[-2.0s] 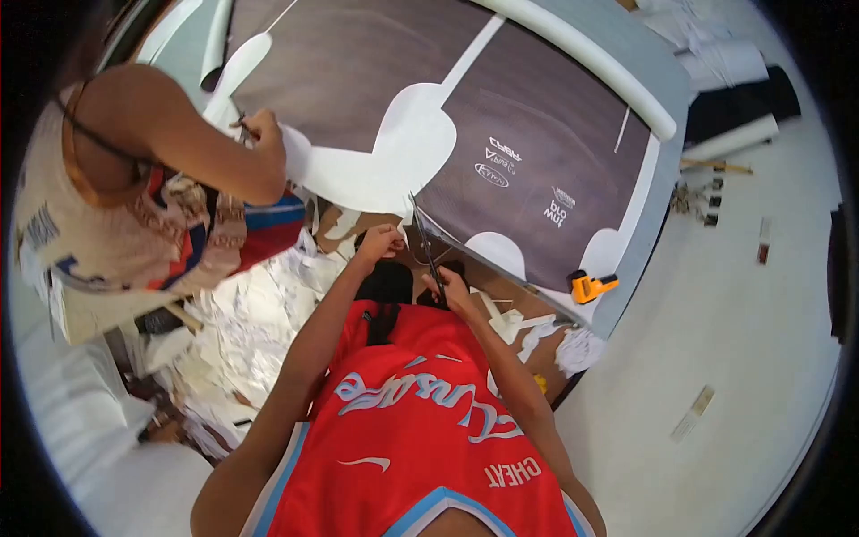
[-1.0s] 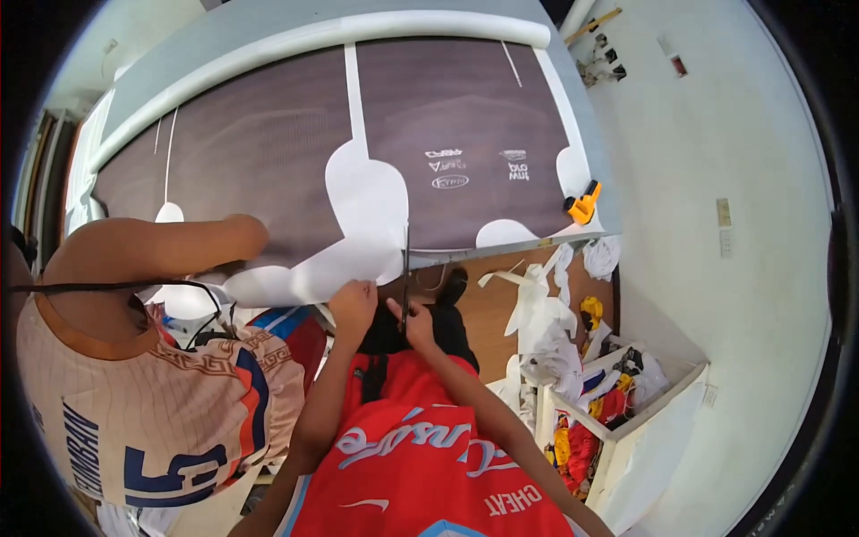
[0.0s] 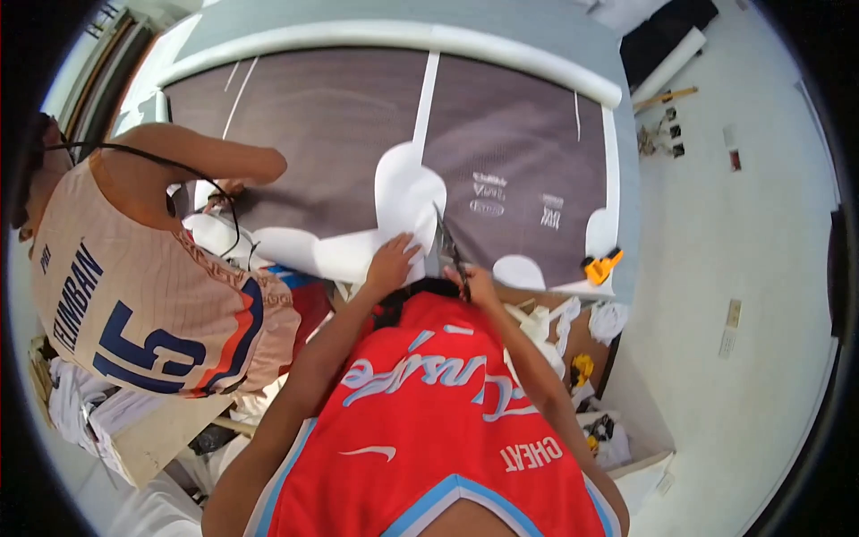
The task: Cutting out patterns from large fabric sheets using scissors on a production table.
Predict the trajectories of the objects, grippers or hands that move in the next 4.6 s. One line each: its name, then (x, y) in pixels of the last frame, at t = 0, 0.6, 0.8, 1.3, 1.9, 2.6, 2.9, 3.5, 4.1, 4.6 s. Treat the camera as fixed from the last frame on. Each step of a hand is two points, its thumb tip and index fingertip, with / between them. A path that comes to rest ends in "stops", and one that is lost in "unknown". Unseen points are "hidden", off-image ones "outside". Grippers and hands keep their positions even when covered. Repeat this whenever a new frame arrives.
large black scissors: (450, 250) (465, 239) (467, 241) (473, 235) (465, 233) (456, 211) (460, 202) (456, 186) (451, 191) (449, 201)
long white paper roll: (409, 34) (409, 34) (409, 34) (409, 34) (409, 34) (409, 34) (409, 34) (409, 34) (461, 55) (451, 53)
large sheet printed with dark jersey patterns: (413, 154) (437, 158) (439, 162) (446, 165) (449, 162) (447, 165) (447, 168) (444, 171) (452, 139) (452, 139)
left hand: (410, 266)/(418, 246) (432, 276)/(437, 250) (437, 283)/(441, 257) (444, 283)/(452, 256) (436, 282)/(445, 265) (436, 286)/(444, 274) (438, 291)/(448, 272) (430, 284)/(443, 270) (433, 82)/(447, 68) (437, 35)/(445, 33)
right hand: (447, 272)/(454, 284) (460, 263)/(474, 277) (463, 265)/(475, 281) (467, 257)/(477, 272) (453, 252)/(459, 263) (444, 225)/(453, 246) (447, 221)/(456, 237) (440, 196)/(450, 218) (434, 200)/(449, 220) (434, 211)/(450, 228)

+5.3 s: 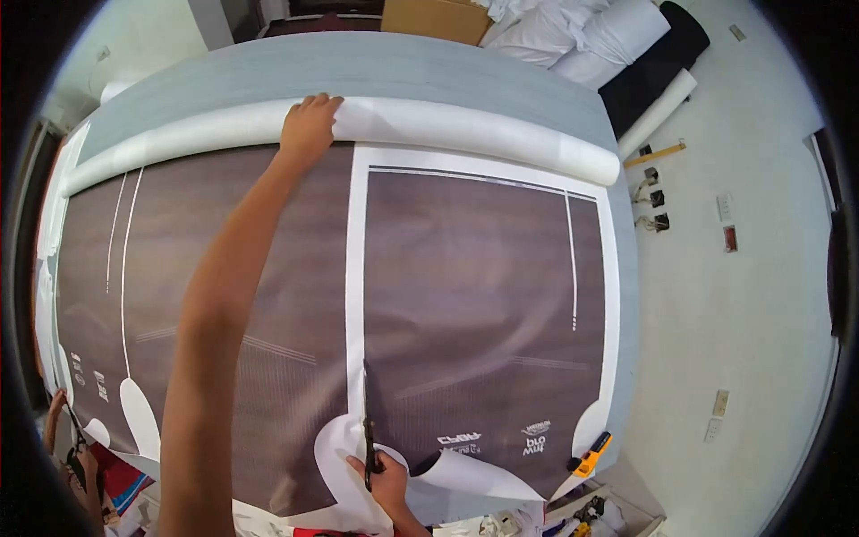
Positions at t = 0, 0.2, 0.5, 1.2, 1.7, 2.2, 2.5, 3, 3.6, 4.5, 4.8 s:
large black scissors: (368, 432) (387, 431) (384, 419) (379, 409) (380, 357) (381, 267) (383, 228) (348, 426) (543, 532) (557, 526) (564, 519)
orange infrared thermometer gun: (589, 458) (589, 458) (589, 458) (589, 458) (589, 458) (589, 458) (589, 458) (589, 458) (589, 458) (569, 468) (565, 477)
large sheet printed with dark jersey patterns: (356, 336) (356, 336) (356, 336) (355, 397) (348, 389) (348, 371) (349, 368) (332, 375) (439, 493) (475, 492) (475, 492)
left hand: (338, 128)/(344, 105) (355, 295)/(364, 277) (359, 518)/(373, 505) (360, 536)/(375, 520) outside/(374, 521) outside/(375, 520) outside/(373, 517) (356, 520)/(351, 505) (563, 495)/(574, 470) (558, 488)/(564, 468) (570, 504)/(559, 501)
right hand: (351, 460)/(372, 470) (369, 454)/(380, 462) (369, 446)/(382, 458) (362, 426)/(380, 442) (364, 371)/(379, 388) (363, 274)/(380, 298) (362, 229)/(379, 251) (359, 470)/(364, 470) outside outside outside

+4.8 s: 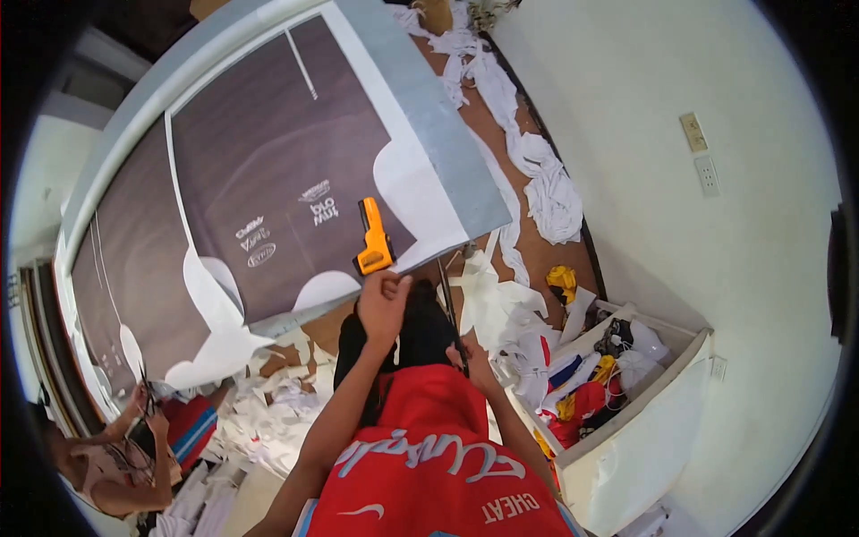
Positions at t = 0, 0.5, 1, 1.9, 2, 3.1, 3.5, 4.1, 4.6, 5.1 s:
large black scissors: (452, 315) (455, 314) (525, 252) (486, 200) (485, 199) (449, 216) (439, 224) (435, 231) (423, 249) (485, 220)
large sheet printed with dark jersey patterns: (191, 242) (191, 241) (185, 245) (191, 243) (189, 243) (188, 249) (184, 252) (285, 161) stops
left hand: (408, 279)/(394, 278) (416, 260)/(423, 269) (464, 238)/(473, 248) (459, 230)/(473, 235) (459, 229)/(474, 234) (465, 230)/(476, 231) (464, 229)/(476, 229) (469, 229)/(478, 229) (474, 231)/(483, 231) (441, 373)/(445, 373)
right hand: (444, 353)/(455, 358) (459, 346)/(460, 350) (547, 279)/(551, 281) (516, 199)/(521, 184) (516, 197)/(521, 180) (474, 209)/(479, 196) (467, 215)/(473, 198) (457, 222)/(465, 206) (449, 247)/(455, 226) (511, 226)/(516, 211)

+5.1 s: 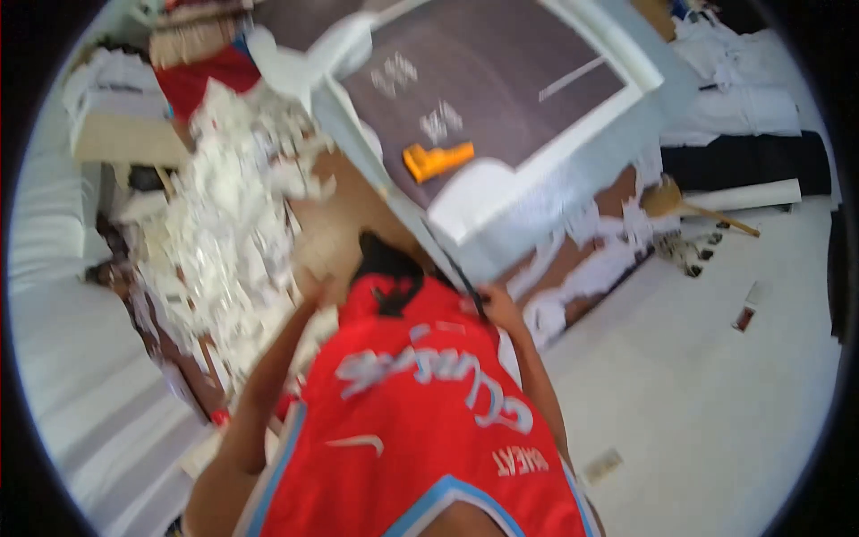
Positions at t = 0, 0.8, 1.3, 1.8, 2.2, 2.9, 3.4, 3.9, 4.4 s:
large black scissors: (463, 279) (417, 251) (397, 286) (405, 263) (405, 257) (434, 247) (428, 234) (440, 221) (442, 214)
orange infrared thermometer gun: (435, 161) (431, 175) (417, 196) (426, 179) stops
large sheet printed with dark jersey patterns: (470, 81) (470, 81) (470, 81) (390, 46) (405, 39) (395, 32) (402, 26) stops
left hand: (320, 277)/(322, 281) (424, 187)/(433, 160) (408, 223)/(417, 205) (423, 231)/(415, 233) (432, 218)/(422, 222) (436, 219)/(436, 221) (439, 218)/(420, 218) (438, 215)/(432, 219) (414, 210)/(424, 202)
right hand: (462, 303)/(479, 306) (392, 272)/(394, 276) (376, 291)/(375, 307) (376, 276)/(372, 291) (379, 263)/(373, 279) (406, 257)/(401, 264) (405, 247)/(398, 250) (418, 229)/(407, 232) (420, 215)/(410, 225)

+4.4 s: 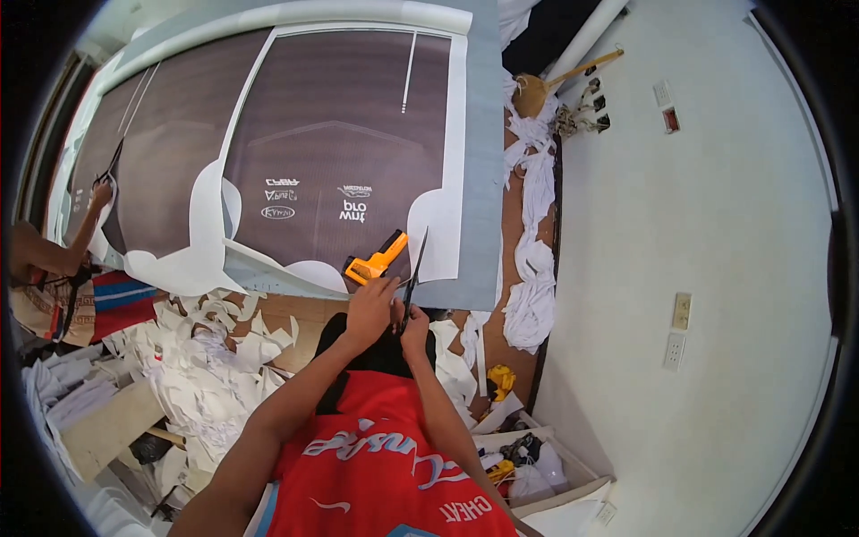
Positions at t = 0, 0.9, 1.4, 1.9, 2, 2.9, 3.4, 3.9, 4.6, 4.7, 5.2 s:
large black scissors: (412, 282) (433, 235) (437, 193) (438, 144) (440, 136) (442, 83) (440, 69) (497, 148) (555, 202) (552, 169) (514, 54)
left hand: (390, 302)/(391, 288) (383, 310)/(392, 300) (386, 313)/(387, 305) (387, 317)/(386, 311) (388, 319)/(386, 314) (395, 321)/(390, 314) (393, 318)/(389, 311) (407, 304)/(400, 293) (450, 186)/(429, 170) (451, 178)/(429, 166) (447, 50)/(425, 43)
right hand: (397, 300)/(396, 315) (418, 249)/(422, 271) (422, 206)/(434, 230) (425, 154)/(435, 179) (426, 145)/(436, 170) (430, 81)/(437, 104) (430, 67)/(436, 90) (492, 168)/(494, 184) (555, 230)/(552, 231) (560, 191)/(558, 192) (517, 69)/(520, 73)

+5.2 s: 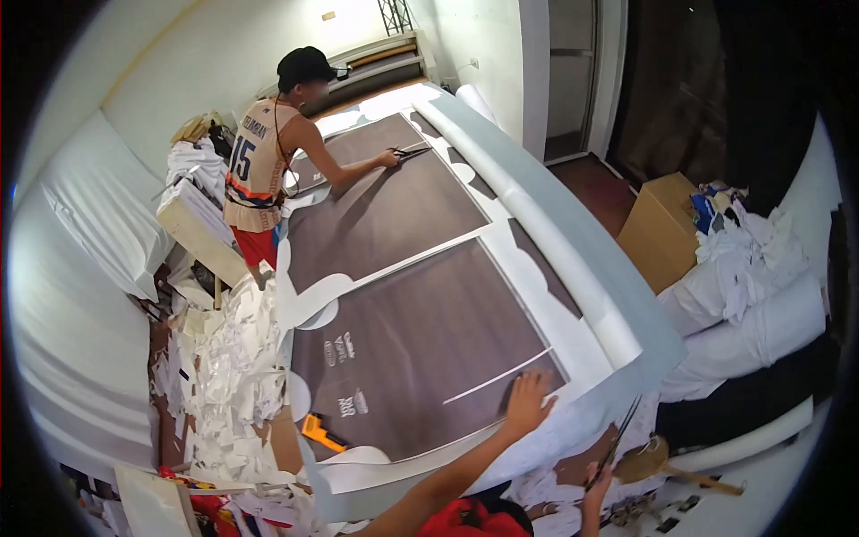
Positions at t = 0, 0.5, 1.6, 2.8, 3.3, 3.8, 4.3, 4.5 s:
large black scissors: (613, 448) (606, 440) (600, 430) (584, 417) (588, 416) (578, 408) stops
long white paper strip: (443, 458) (443, 458) (443, 458) (448, 450) (448, 453) (420, 527) hidden hidden
left hand: (553, 396)/(547, 373) (571, 393)/(565, 370) (537, 441)/(542, 415) (538, 438)/(541, 414) (529, 443)/(531, 422) (516, 442)/(508, 443) (557, 387)/(559, 392) (552, 386)/(555, 393)
right hand: (594, 464)/(594, 469) (599, 461)/(600, 459) (598, 458)/(611, 456) (583, 437)/(591, 446) (586, 435)/(597, 442) (578, 429)/(590, 438) (579, 433)/(588, 442) (576, 438)/(586, 446)

